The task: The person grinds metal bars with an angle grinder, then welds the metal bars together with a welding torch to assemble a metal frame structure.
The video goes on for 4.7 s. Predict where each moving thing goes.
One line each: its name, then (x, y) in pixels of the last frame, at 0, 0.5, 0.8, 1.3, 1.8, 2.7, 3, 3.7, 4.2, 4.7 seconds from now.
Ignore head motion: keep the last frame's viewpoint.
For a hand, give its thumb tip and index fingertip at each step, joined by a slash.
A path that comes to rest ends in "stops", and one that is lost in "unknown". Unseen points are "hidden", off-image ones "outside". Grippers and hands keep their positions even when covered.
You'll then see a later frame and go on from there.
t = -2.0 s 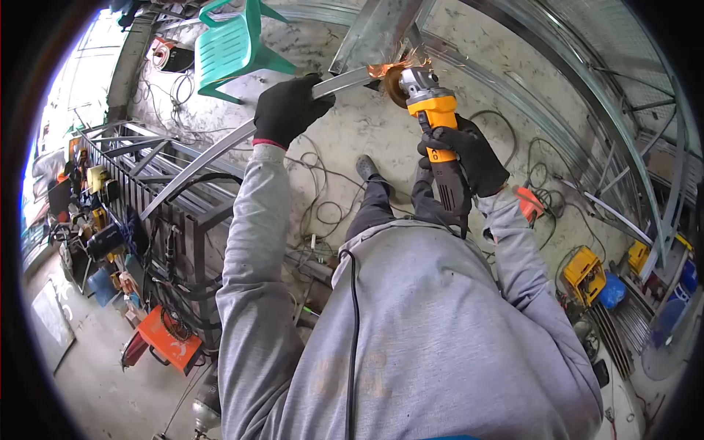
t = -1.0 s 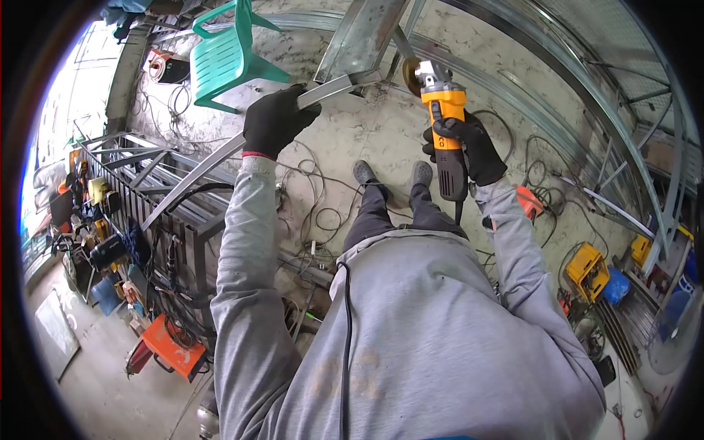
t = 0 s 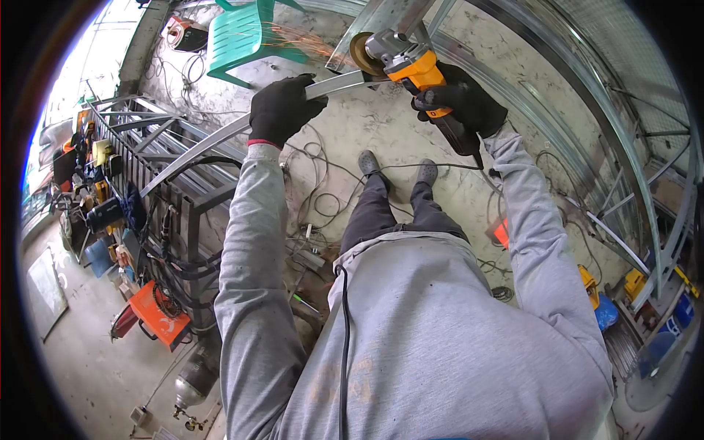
orange angle grinder: (425, 84) (424, 83) (422, 83) (420, 80) (453, 92) (435, 128) (417, 137) (404, 141) stops
right hand: (427, 93)/(412, 84) (424, 97)/(409, 83) (423, 101)/(407, 85) (420, 100)/(404, 84) (453, 98)/(439, 87) (430, 133)/(422, 126) (411, 144)/(401, 131) (399, 151)/(390, 135) (398, 155)/(389, 137) (403, 148)/(395, 134)

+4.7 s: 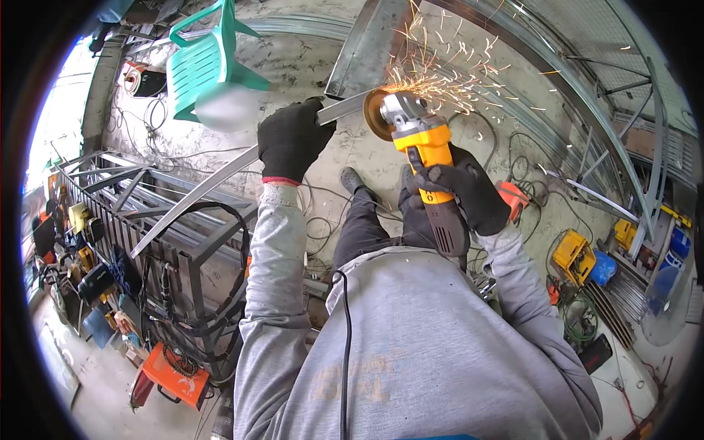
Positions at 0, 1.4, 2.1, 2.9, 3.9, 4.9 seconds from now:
orange angle grinder: (429, 162) (457, 139) (449, 110) (434, 96) (446, 103) (452, 140)
right hand: (432, 172)/(414, 157) (454, 146)/(443, 137) (455, 120)/(433, 106) (437, 111)/(417, 95) (449, 124)/(430, 107) (452, 150)/(439, 143)

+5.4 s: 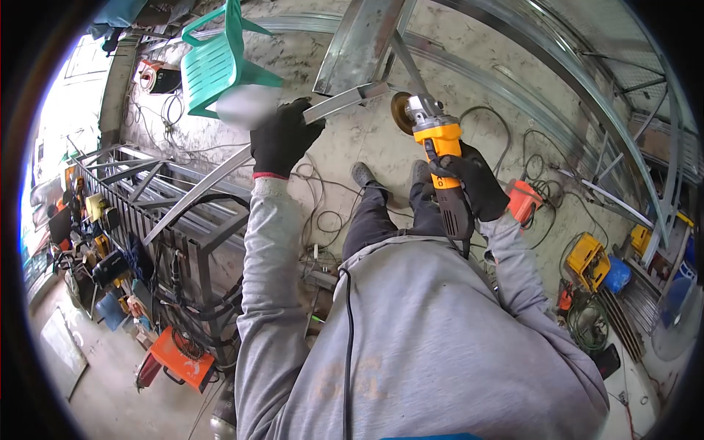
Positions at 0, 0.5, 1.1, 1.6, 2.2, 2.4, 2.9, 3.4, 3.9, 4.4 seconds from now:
orange angle grinder: (442, 154) (413, 158) (413, 157) (413, 152) (413, 149) (427, 150) (445, 105) (424, 91) (416, 88) (482, 106)
right hand: (442, 161)/(431, 152) (408, 173)/(393, 156) (408, 170)/(397, 156) (407, 166)/(396, 149) (408, 165)/(396, 148) (424, 161)/(412, 148) (447, 112)/(434, 105) (429, 106)/(409, 92) (421, 106)/(398, 90) (479, 118)/(463, 97)

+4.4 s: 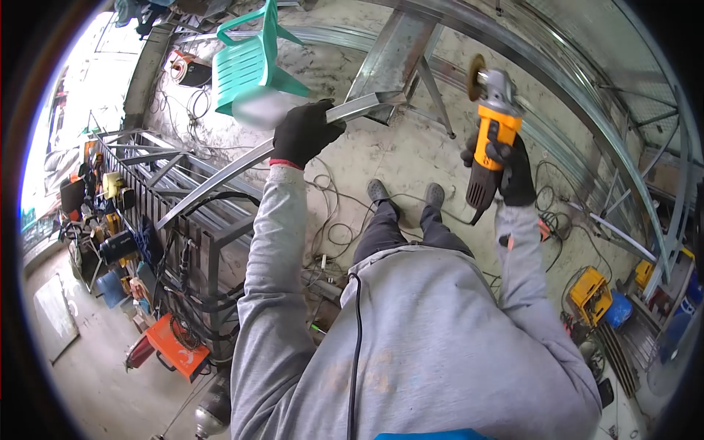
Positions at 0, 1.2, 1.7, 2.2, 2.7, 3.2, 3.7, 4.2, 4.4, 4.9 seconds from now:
orange angle grinder: (495, 134) (348, 243) (340, 250) (257, 304) (212, 334) (197, 318) stops
rectangular steel bar: (263, 151) (260, 119) (260, 119) (260, 119) (260, 119) (260, 119) (264, 124) (275, 133) (256, 135) (166, 203)
left hand: (343, 126)/(333, 107) (387, 261)/(393, 238) (379, 259)/(381, 233) (302, 296)/(293, 288) (234, 326)/(233, 335) (212, 312)/(214, 323) (210, 310)/(214, 321) (212, 332)/(213, 342) (191, 296)/(190, 289) (88, 302)/(88, 297)
right hand: (491, 145)/(478, 124) (356, 252)/(329, 231) (342, 261)/(326, 238) (401, 208)/(399, 193) (439, 194)/(441, 182) (417, 189)/(418, 178) (202, 221)/(185, 208) (211, 198)/(216, 183) (186, 214)/(189, 198) (149, 279)/(121, 250)

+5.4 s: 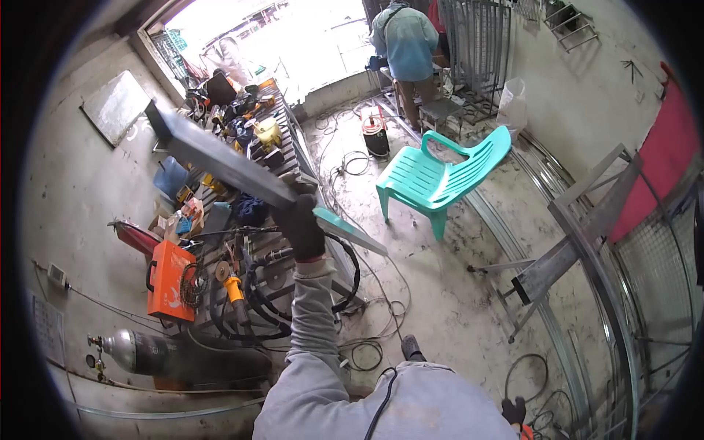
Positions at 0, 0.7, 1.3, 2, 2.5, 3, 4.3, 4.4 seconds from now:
rectangular steel bar: (288, 201) (244, 239) (294, 257) (299, 259) (293, 267) (298, 266) (299, 264) (303, 263)
left hand: (309, 202)/(297, 186) (308, 314)/(282, 283) (345, 305)/(326, 283) (348, 302)/(335, 277) (344, 309)/(328, 284) (349, 307)/(335, 283) (351, 314)/(339, 287) (355, 312)/(344, 286)
right hand: (504, 400)/(515, 395) (509, 424)/(509, 422) (488, 428)/(490, 432) (502, 419)/(504, 425) (487, 429)/(494, 430) (483, 433)/(490, 434) (484, 425)/(488, 420) (485, 424)/(488, 419)

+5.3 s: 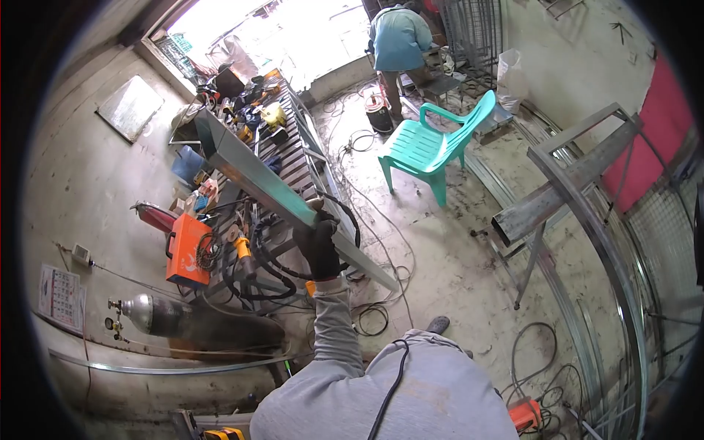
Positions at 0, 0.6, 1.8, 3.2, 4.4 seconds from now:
rectangular steel bar: (306, 218) (314, 216) (456, 226) outside hidden
left hand: (327, 226)/(319, 206) (335, 224)/(329, 205) (474, 252)/(482, 242) outside unknown
right hand: (479, 392)/(486, 390) (478, 397)/(485, 395) (446, 424)/(451, 421) outside unknown

